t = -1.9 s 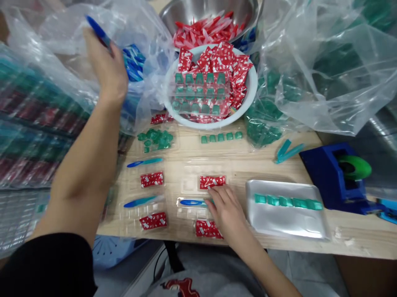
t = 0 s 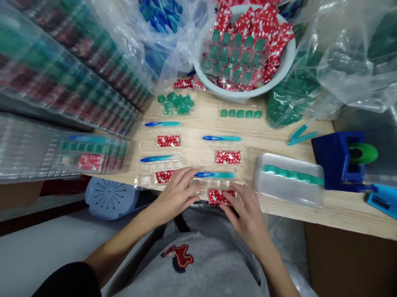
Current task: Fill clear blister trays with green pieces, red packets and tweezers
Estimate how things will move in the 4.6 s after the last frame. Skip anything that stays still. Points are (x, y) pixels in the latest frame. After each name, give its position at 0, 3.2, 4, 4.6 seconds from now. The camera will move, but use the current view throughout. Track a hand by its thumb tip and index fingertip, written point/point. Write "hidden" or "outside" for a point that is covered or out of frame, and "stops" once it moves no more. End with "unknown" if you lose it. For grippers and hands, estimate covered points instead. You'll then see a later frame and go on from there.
stack of small beige and green pieces: hidden outside (246, 146) (224, 156)
left hand: (197, 192)/(200, 187) (187, 148)/(192, 145) (225, 170)/(233, 169) (215, 159)/(220, 155)
right hand: (224, 202)/(223, 192) outside (241, 147)/(246, 135) (233, 166)/(215, 144)

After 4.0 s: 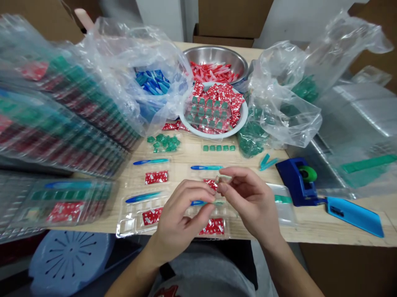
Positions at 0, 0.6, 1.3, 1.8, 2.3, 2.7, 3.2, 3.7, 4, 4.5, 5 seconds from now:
stack of small beige and green pieces: (220, 183) (206, 192) (187, 178) (179, 172) (188, 177) (198, 182) (206, 202) (198, 198) (196, 202) (179, 230) (183, 225)
left hand: (208, 202)/(214, 201) (200, 194)/(203, 192) unknown
right hand: (217, 183)/(219, 176) (214, 199)/(198, 186) (264, 81)/(268, 76) unknown

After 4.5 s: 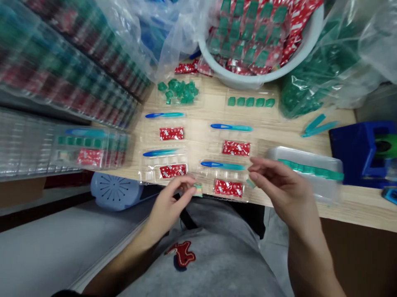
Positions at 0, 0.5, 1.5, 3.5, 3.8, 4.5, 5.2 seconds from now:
stack of small beige and green pieces: (251, 182) (238, 180) (233, 180) hidden (205, 133) (298, 101) (299, 103)
left hand: (192, 185)/(195, 181) (202, 187)/(205, 185) (200, 187)/(203, 188) unknown
right hand: (249, 174)/(250, 160) (236, 175)/(235, 167) (232, 174)/(232, 169) unknown

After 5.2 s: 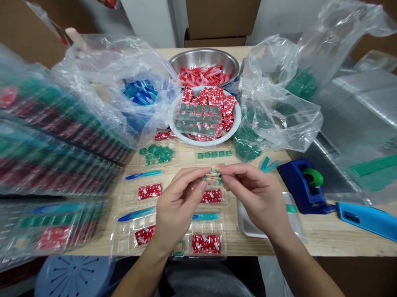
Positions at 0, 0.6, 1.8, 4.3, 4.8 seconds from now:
stack of small beige and green pieces: (213, 177) (198, 187) (194, 192) (189, 200) (189, 200)
left hand: (205, 182)/(211, 169) (190, 190)/(187, 180) (172, 197)/(168, 188) unknown
right hand: (220, 178)/(216, 174) (207, 195)/(193, 185) (192, 194)/(186, 179) unknown

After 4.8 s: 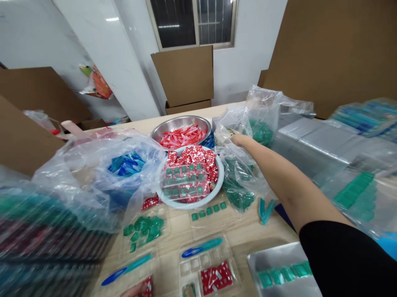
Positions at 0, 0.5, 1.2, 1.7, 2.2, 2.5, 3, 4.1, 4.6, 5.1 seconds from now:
stack of small beige and green pieces: hidden (216, 156) outside outside outside outside outside (163, 287) (152, 289) outside
right hand: (223, 127)/(225, 125) (213, 156)/(215, 161) outside outside outside outside outside (246, 99)/(228, 121) unknown

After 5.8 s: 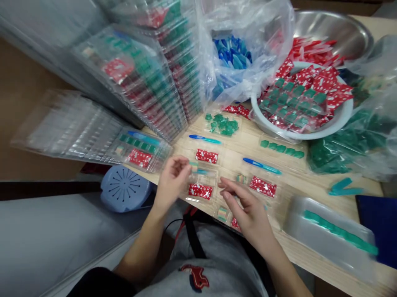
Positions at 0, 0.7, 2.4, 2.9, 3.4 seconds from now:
stack of small beige and green pieces: (193, 167) hidden (197, 156) stops
left hand: (190, 165)/(187, 162) (185, 154)/(189, 151) unknown
right hand: (223, 192)/(216, 180) (213, 193)/(207, 183) unknown

